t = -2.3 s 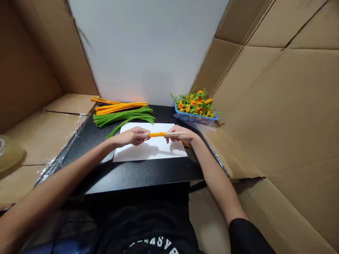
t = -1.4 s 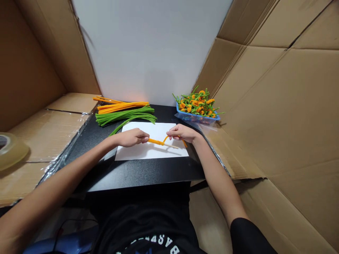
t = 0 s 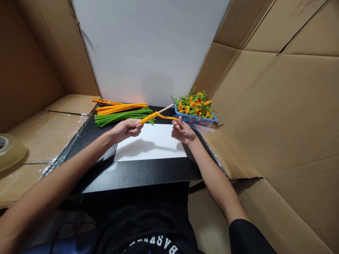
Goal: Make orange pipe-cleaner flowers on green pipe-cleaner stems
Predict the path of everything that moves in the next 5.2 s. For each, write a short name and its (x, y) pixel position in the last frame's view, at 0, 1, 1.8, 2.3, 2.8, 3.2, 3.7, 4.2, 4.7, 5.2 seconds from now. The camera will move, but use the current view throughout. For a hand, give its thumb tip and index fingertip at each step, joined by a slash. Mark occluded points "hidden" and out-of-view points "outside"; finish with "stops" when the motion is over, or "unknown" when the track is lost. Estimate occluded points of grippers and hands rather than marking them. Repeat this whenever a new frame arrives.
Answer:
orange pipe cleaner: (156, 114) (156, 128) (157, 126) (157, 136) (156, 127) (156, 135) (155, 126) (154, 132) (154, 124) (154, 131)
thin wooden stick: (157, 114) (158, 128) (160, 125) (159, 136) (158, 127) (158, 135) (157, 125) (157, 133) (156, 124) (156, 130)
left hand: (141, 122)/(136, 128) (147, 126)/(140, 132) (147, 125)/(139, 131) (145, 135)/(140, 139) (147, 126)/(139, 133) (144, 134)/(140, 138) (147, 127)/(139, 133) (143, 132)/(140, 136) (145, 126)/(141, 132) (142, 140)/(138, 141)
right hand: (176, 113)/(177, 128) (163, 138)/(163, 142) (164, 135)/(163, 137) (165, 132)/(167, 133) (163, 130)/(165, 133) (164, 131)/(167, 133) (163, 128)/(164, 130) (162, 130)/(165, 132) (163, 124)/(165, 124) (164, 128)/(163, 121)

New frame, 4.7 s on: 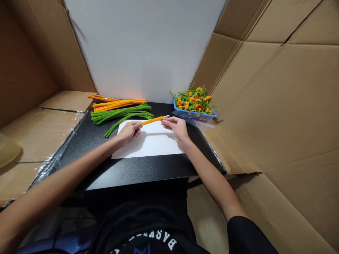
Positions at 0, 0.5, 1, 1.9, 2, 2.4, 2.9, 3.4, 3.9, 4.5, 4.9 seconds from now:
orange pipe cleaner: (152, 121) (152, 128) (150, 129) (152, 124) (152, 123) (152, 126) (152, 127) (149, 134) (149, 136) stops
thin wooden stick: (154, 120) (154, 126) (152, 128) (154, 124) (153, 123) (153, 126) (153, 127) (150, 133) (149, 136) (148, 139) (148, 139)
left hand: (143, 122)/(139, 128) (140, 137)/(136, 137) (140, 131)/(131, 133) (140, 124)/(138, 128) (139, 123)/(138, 126) (140, 127)/(138, 130) (147, 131)/(149, 126) (148, 134)/(149, 138) (147, 137)/(149, 141) stops
right hand: (161, 120)/(163, 120) (162, 124)/(161, 117) (162, 127)/(161, 127) (161, 125)/(161, 125) (159, 126)/(160, 124) (161, 126)/(162, 124) (159, 127)/(160, 126) (157, 130)/(157, 128) (157, 132)/(157, 129) stops

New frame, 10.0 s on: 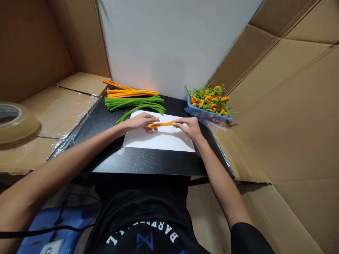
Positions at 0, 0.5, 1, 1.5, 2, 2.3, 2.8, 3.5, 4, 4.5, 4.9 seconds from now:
orange pipe cleaner: (161, 124) (165, 119) (165, 120) (169, 123) (167, 121) (165, 122) (165, 123) (163, 123) (163, 122) (162, 123) (161, 125)
thin wooden stick: (161, 124) (165, 119) (165, 120) (169, 123) (168, 121) (167, 122) (166, 123) (165, 123) (165, 122) (164, 123) (164, 126)
left hand: (161, 120)/(160, 126) (156, 120)/(153, 123) (153, 119)/(149, 122) (158, 122)/(149, 129) (156, 122)/(152, 123) (154, 122)/(151, 123) (152, 123)/(152, 124) (150, 121)/(149, 123) (151, 120)/(147, 122) (149, 123)/(148, 123) (152, 125)/(151, 126)
right hand: (173, 124)/(172, 123) (177, 119)/(177, 125) (176, 119)/(177, 128) (179, 119)/(178, 127) (178, 119)/(178, 128) (175, 121)/(176, 127) (174, 123)/(175, 128) (173, 125)/(173, 127) (173, 124)/(175, 128) (170, 125)/(171, 128) (166, 128)/(167, 130)

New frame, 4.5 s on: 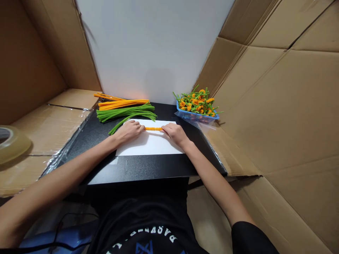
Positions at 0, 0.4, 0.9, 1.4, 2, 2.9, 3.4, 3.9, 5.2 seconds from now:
orange pipe cleaner: (154, 129) (153, 131) (153, 135) (152, 137) (152, 133) hidden hidden hidden hidden
thin wooden stick: (156, 129) (155, 132) (154, 136) (153, 137) (155, 133) (154, 132) (158, 127) (171, 120) (174, 122)
left hand: (141, 130)/(141, 131) (143, 132)/(143, 133) (148, 135)/(145, 138) (148, 136)/(146, 139) (149, 134)/(145, 133) (150, 133)/(148, 133) (147, 129)/(145, 128) (131, 119)/(129, 120) (118, 115)/(123, 112)
right hand: (161, 130)/(163, 132) (158, 133)/(159, 135) (153, 138)/(157, 139) (152, 139)/(155, 141) (154, 134)/(156, 136) (156, 133)/(157, 139) (164, 129)/(165, 135) (179, 124)/(179, 130) (182, 124)/(180, 124)

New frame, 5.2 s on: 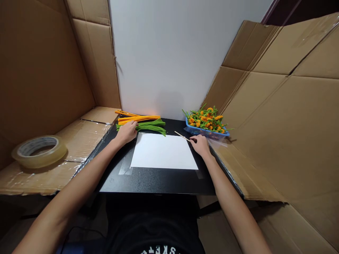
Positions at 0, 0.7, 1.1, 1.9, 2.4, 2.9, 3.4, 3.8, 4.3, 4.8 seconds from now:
orange pipe cleaner: hidden hidden hidden (145, 146) (151, 130) (152, 130) (156, 131) (157, 132) (159, 133) (160, 133)
green pipe cleaner: (143, 128) (146, 126) (149, 124) (152, 119) (168, 121) (183, 120) (193, 126) (190, 124) (188, 123) (181, 121)
left hand: (134, 129)/(138, 126) (139, 128)/(144, 124) (139, 129)/(144, 126) (154, 125)/(154, 128) (157, 129)/(156, 127) (157, 132)/(154, 131) (158, 132)/(157, 136) (159, 133)/(156, 139) (161, 133)/(160, 138) (161, 133)/(159, 140)
right hand: (191, 139)/(190, 139) (173, 143)/(169, 136) (156, 128)/(153, 129) (144, 142)/(146, 145) (150, 139)/(151, 142) (166, 124)/(166, 128) (167, 123)/(167, 126) (165, 125)/(165, 127) (160, 128)/(161, 132) (160, 128)/(160, 131)

